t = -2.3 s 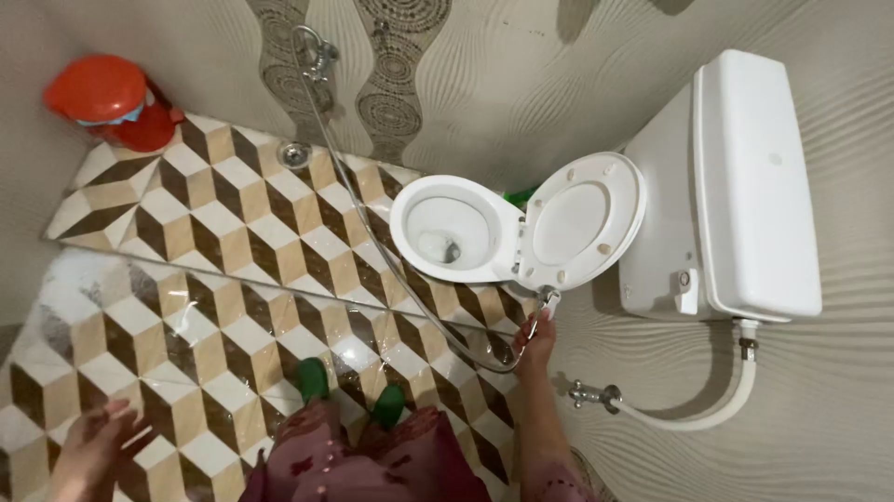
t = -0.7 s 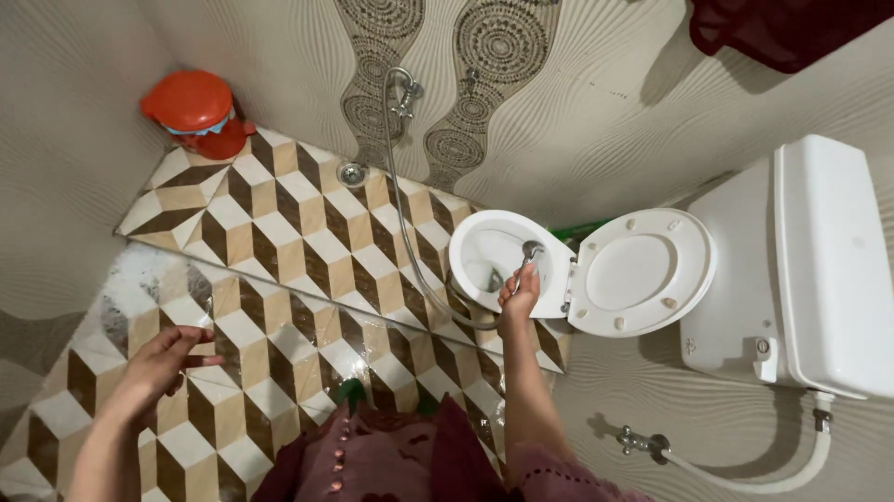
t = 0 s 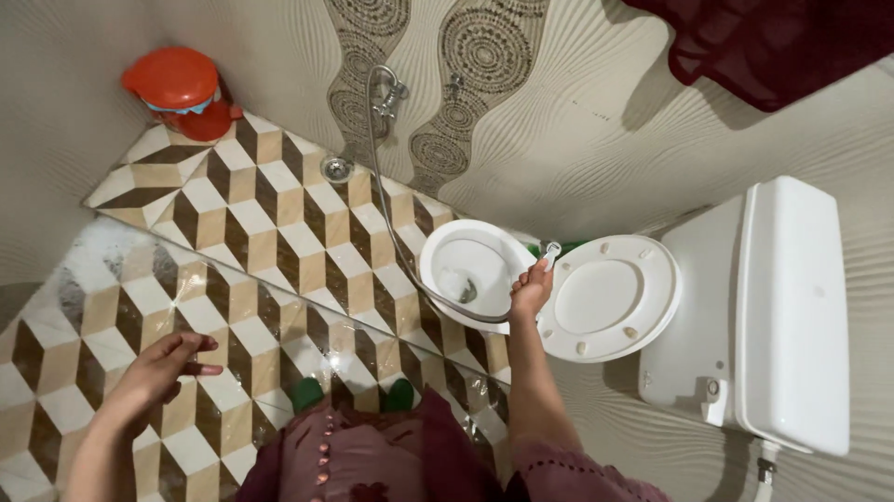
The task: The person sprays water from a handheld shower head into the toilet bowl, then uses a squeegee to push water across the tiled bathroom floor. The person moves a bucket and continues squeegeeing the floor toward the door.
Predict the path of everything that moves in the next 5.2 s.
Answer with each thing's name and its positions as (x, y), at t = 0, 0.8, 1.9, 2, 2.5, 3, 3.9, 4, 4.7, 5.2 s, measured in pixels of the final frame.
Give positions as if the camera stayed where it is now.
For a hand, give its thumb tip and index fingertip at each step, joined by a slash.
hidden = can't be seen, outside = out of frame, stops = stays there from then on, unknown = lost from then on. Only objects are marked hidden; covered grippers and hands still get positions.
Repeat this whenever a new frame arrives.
chrome handheld shower head: (548, 258) (576, 291) (535, 305) (538, 310) (561, 321) (557, 297) (536, 286) (531, 282) (560, 155) (551, 236)
left hand: (194, 337)/(212, 349) (210, 337)/(226, 344) (201, 352)/(216, 360) (205, 353)/(220, 356) (214, 343)/(227, 349) (201, 344)/(216, 349) (205, 341)/(218, 349) (203, 343)/(217, 348) (176, 350)/(192, 353) (192, 342)/(210, 346)
right hand: (546, 261)/(532, 275) (578, 297)/(561, 308) (542, 308)/(524, 319) (547, 313)/(527, 325) (564, 327)/(557, 340) (554, 306)/(551, 319) (540, 298)/(528, 308) (535, 295)/(524, 305) (563, 175)/(545, 182) (550, 251)/(539, 262)

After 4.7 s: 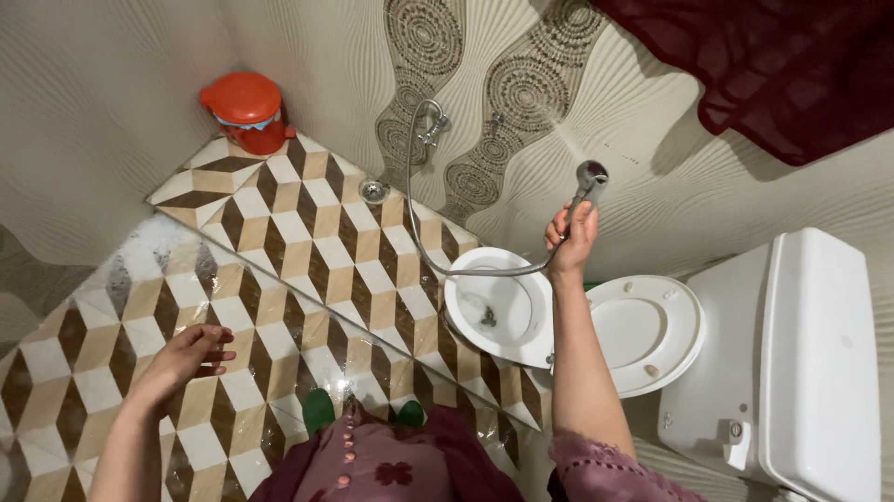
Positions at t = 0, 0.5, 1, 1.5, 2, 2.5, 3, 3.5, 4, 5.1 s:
chrome handheld shower head: (587, 185) (573, 262) (599, 344) (869, 478) outside outside outside outside outside (607, 374)
left hand: (215, 329)/(227, 335) (230, 323)/(244, 330) (262, 319)/(271, 322) (333, 295)/(337, 308) (348, 283)/(352, 296) (400, 283)/(405, 298) (379, 286)/(384, 299) (380, 290)/(382, 304) (360, 292)/(364, 304) (306, 308)/(314, 317)
right hand: (588, 204)/(570, 210) (570, 276)/(559, 286) (594, 356)/(592, 370) (873, 493)/(826, 469) outside/(862, 442) outside/(865, 404) outside/(884, 424) outside outside (608, 381)/(590, 393)

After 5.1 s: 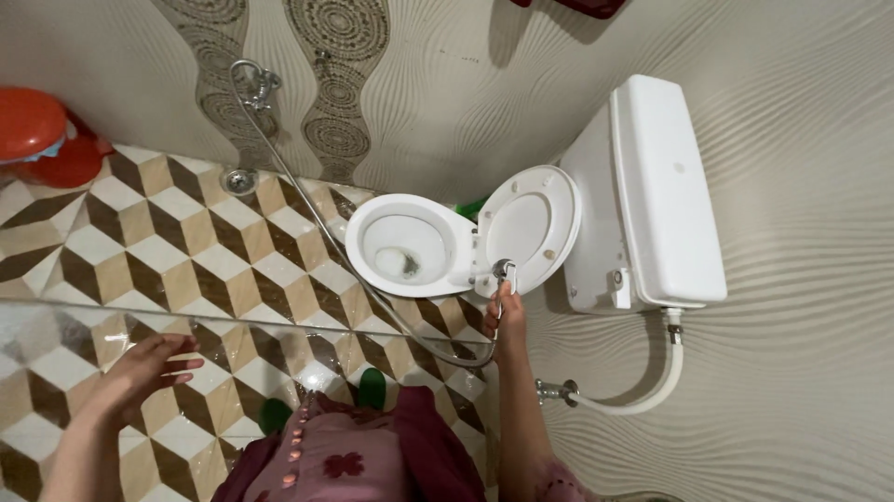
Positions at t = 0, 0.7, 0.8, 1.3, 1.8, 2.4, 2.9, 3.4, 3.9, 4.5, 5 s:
chrome handheld shower head: (504, 276) (490, 266) (491, 265) (487, 278) (545, 299) (552, 291) (557, 298) (531, 303) (485, 288) (420, 240) (389, 119)
left hand: (176, 336)/(193, 340) (161, 347)/(180, 351) (156, 347)/(178, 351) (160, 340)/(180, 346) (195, 317)/(214, 325) (185, 322)/(202, 327) (190, 322)/(208, 329) (184, 323)/(203, 330) (170, 340)/(189, 347) (127, 373)/(146, 375) (59, 394)/(88, 395)
right hand: (507, 282)/(496, 298) (501, 272)/(479, 283) (502, 272)/(479, 281) (494, 284)/(482, 300) (543, 307)/(533, 322) (548, 301)/(539, 312) (556, 305)/(540, 317) (537, 307)/(519, 321) (497, 290)/(476, 303) (437, 243)/(414, 258) (377, 136)/(385, 120)

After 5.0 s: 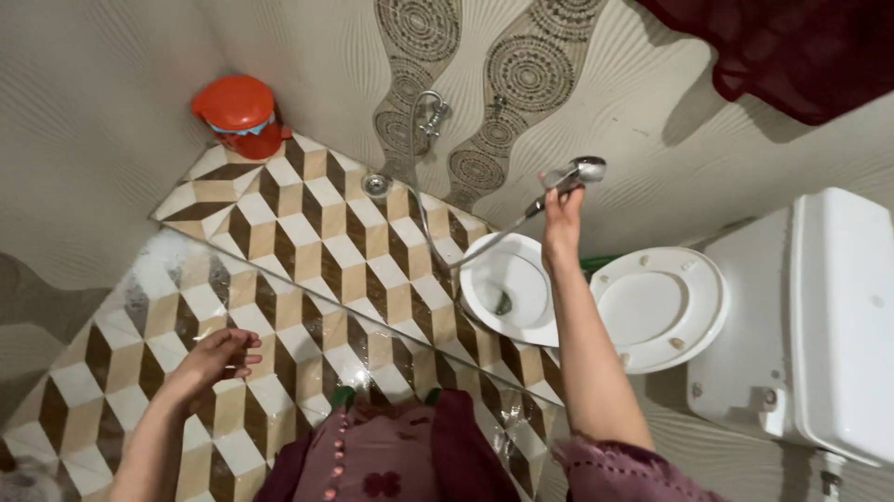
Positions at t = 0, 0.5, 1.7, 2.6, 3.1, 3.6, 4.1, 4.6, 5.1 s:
chrome handheld shower head: (573, 177) (535, 91) (499, 84) (499, 84) (499, 84) (499, 84) (499, 84) hidden hidden
left hand: (239, 335)/(254, 341) (291, 310)/(306, 321) (294, 303)/(303, 309) (291, 322)/(302, 327) (295, 345)/(308, 354) (276, 397)/(291, 399) outside outside outside
right hand: (552, 188)/(562, 175) (518, 103)/(525, 95) (504, 138)/(499, 133) (452, 232)/(452, 224) (586, 374)/(583, 387) (620, 367)/(629, 353) (483, 324)/(478, 302) outside outside

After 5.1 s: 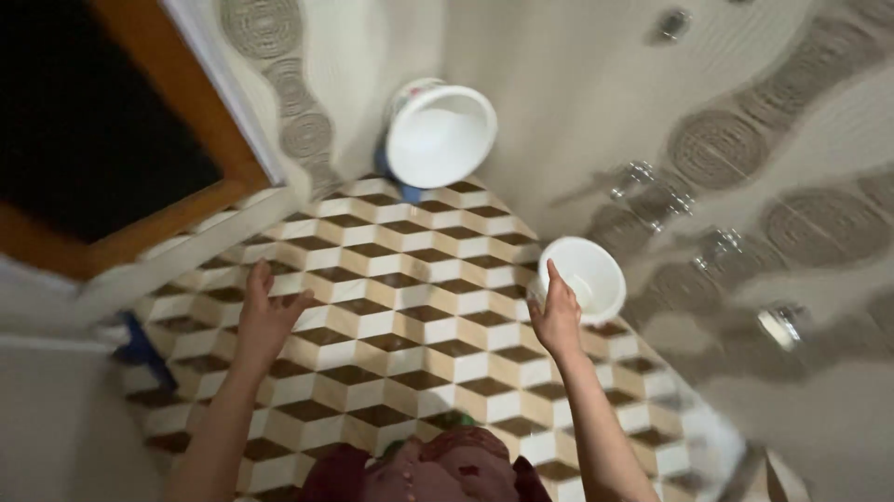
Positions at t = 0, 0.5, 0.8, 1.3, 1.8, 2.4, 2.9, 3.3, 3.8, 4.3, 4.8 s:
blue squeegee with long white handle: (63, 342) (63, 342) (63, 342) outside outside (75, 380) outside outside outside outside outside
left hand: (313, 294)/(261, 265) (110, 308)/(25, 306) outside outside (12, 467)/(20, 448) (157, 439)/(145, 433) outside outside outside outside outside
right hand: (532, 302)/(550, 260) (343, 166)/(326, 123) (95, 220)/(68, 183) outside outside outside (108, 363)/(141, 417) outside outside outside outside

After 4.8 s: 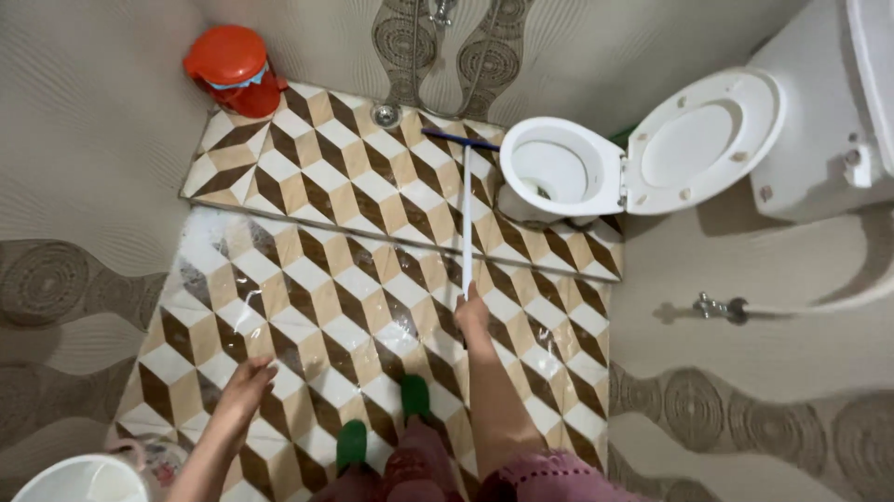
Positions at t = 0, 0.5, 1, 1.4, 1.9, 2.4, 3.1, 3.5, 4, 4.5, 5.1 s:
blue squeegee with long white handle: (467, 230) (472, 279) (481, 277) (478, 207) (474, 330) (458, 343) (470, 412) (424, 377) (307, 200) (342, 200) (407, 281)
left hand: (273, 365)/(271, 359) (290, 362)/(294, 361) (272, 378)/(284, 377) (255, 383)/(262, 385) (257, 409)/(267, 404) (228, 488)/(245, 480) (203, 500)/(222, 490) outside/(174, 490) (173, 447)/(195, 443) (181, 414)/(201, 411) (132, 478)/(159, 463)
right hand: (481, 281)/(469, 289) (484, 372)/(497, 348) (502, 369)/(509, 346) (475, 273)/(486, 257) (487, 431)/(499, 401) (476, 416)/(485, 389) outside/(515, 473) (469, 462)/(475, 431) (377, 251)/(376, 235) (423, 257)/(420, 236) (494, 335)/(509, 341)

